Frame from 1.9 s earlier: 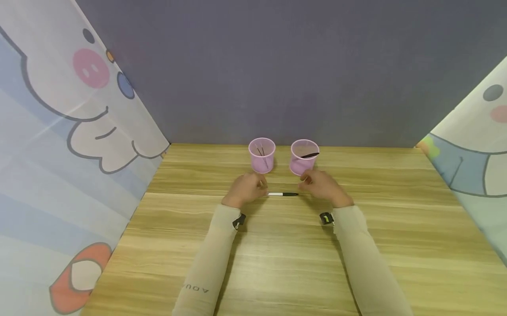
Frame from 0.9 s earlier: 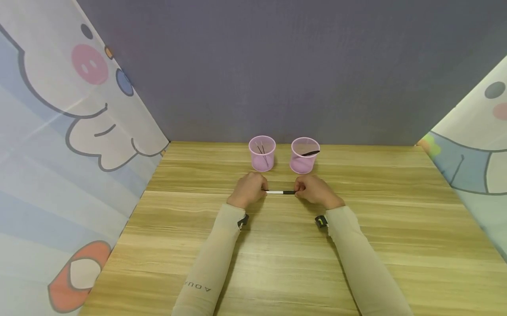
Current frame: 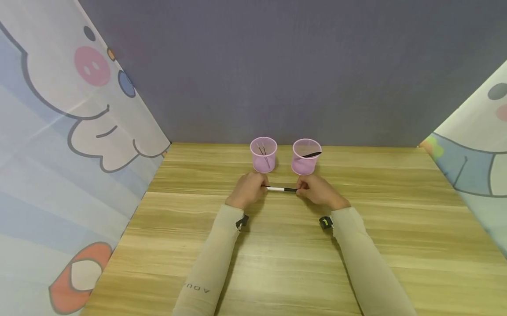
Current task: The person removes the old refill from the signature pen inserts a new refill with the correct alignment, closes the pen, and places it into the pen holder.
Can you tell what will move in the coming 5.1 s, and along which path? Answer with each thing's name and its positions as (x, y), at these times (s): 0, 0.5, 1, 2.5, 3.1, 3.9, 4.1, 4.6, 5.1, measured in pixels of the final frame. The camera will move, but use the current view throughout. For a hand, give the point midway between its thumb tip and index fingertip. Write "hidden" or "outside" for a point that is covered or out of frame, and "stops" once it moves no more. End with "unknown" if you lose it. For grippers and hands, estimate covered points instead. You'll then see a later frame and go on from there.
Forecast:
right hand: (299, 195) (299, 191) (301, 186) stops

